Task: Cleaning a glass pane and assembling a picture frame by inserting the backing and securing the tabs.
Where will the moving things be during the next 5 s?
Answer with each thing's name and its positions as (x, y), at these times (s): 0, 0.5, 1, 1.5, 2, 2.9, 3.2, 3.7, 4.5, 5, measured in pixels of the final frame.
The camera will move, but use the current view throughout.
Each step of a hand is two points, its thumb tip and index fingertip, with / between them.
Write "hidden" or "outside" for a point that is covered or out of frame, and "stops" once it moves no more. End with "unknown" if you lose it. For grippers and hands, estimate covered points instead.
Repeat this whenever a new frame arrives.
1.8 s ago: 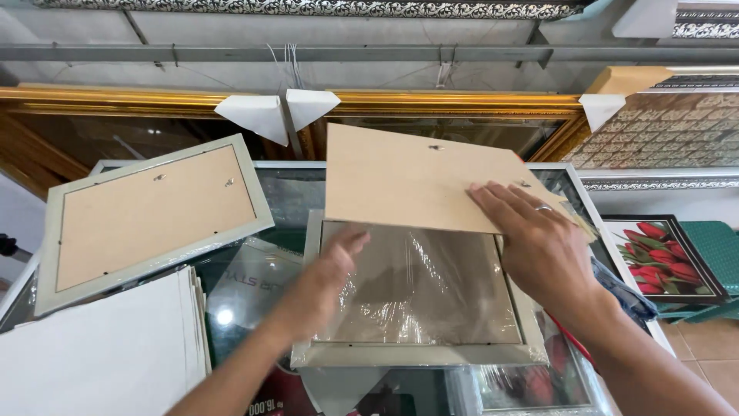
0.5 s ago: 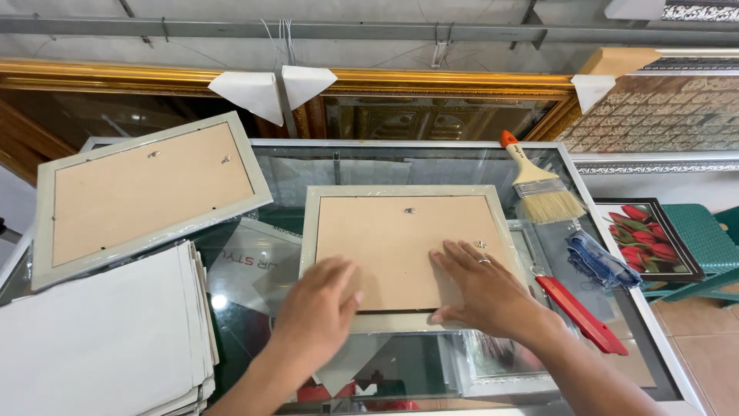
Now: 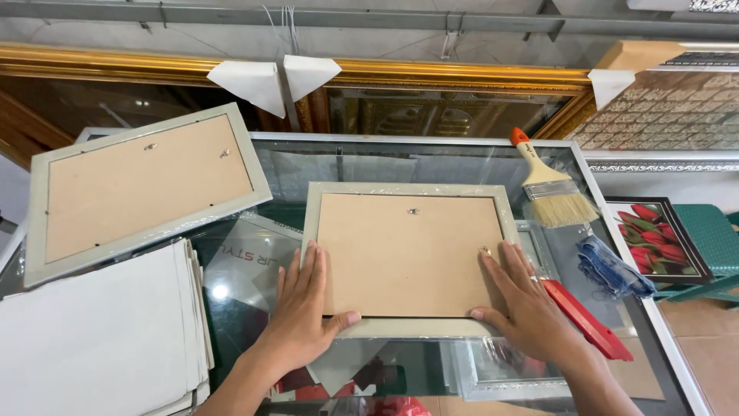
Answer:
left hand: (360, 316)/(317, 248) (364, 316)/(328, 249) (337, 277)/(316, 247) (322, 253)/(320, 255) (339, 211)/(338, 207) (357, 313)/(350, 312) (355, 320)/(349, 320) (322, 255)/(305, 256) (348, 202)/(346, 195) (356, 200)/(355, 199)
right hand: (475, 313)/(486, 253) (487, 291)/(504, 243) (506, 264)/(515, 254) (509, 252)/(512, 253) (492, 205)/(495, 200) (485, 315)/(479, 304) (494, 325)/(493, 321) (514, 249)/(524, 258) (460, 201)/(463, 193) (460, 202)/(460, 197)

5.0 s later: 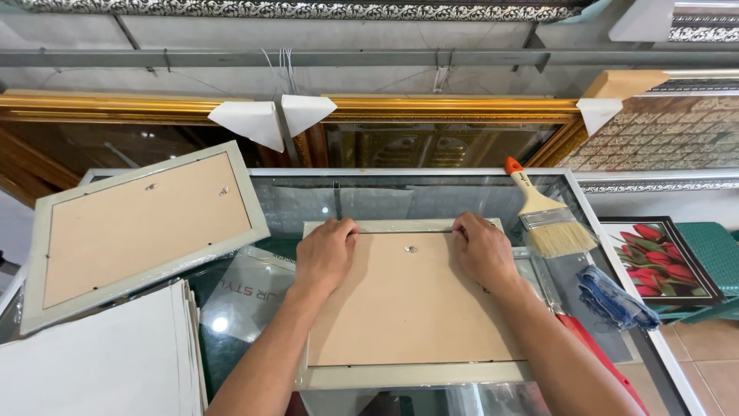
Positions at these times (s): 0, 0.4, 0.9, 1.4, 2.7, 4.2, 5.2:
left hand: (354, 235)/(353, 233) (356, 238)/(355, 236) (316, 295)/(307, 296) (322, 298)/(322, 295) (369, 313)/(363, 313) (319, 297)/(316, 290) (327, 260)/(314, 245)
right hand: (459, 234)/(459, 229) (459, 237)/(462, 234) (516, 277)/(521, 276) (503, 289)/(506, 289) (464, 321)/(463, 314) (499, 293)/(507, 287) (489, 264)/(506, 252)

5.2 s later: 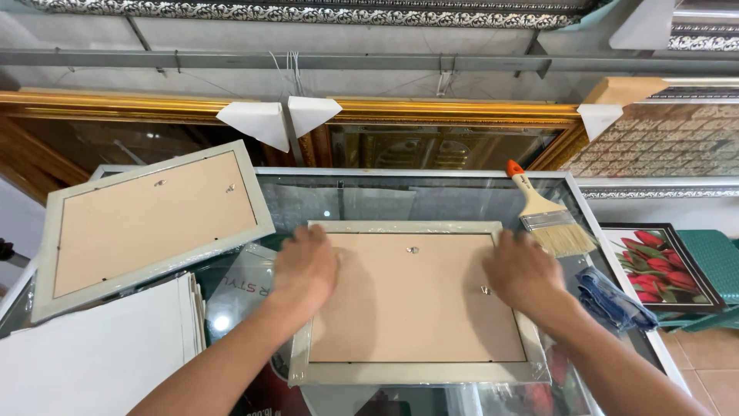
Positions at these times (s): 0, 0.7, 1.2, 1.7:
tan backing board: (412, 296) hidden hidden (428, 262)
plastic-wrapped white picture frame with tulip print: (412, 298) (435, 293) (429, 320) (429, 263)
left hand: (329, 253)/(316, 238) (297, 260)/(266, 260) (286, 286)/(251, 303) (312, 269)/(267, 245)
right hand: (488, 260)/(506, 248) (539, 275)/(585, 256) (571, 297)/(595, 300) (552, 278)/(564, 272)

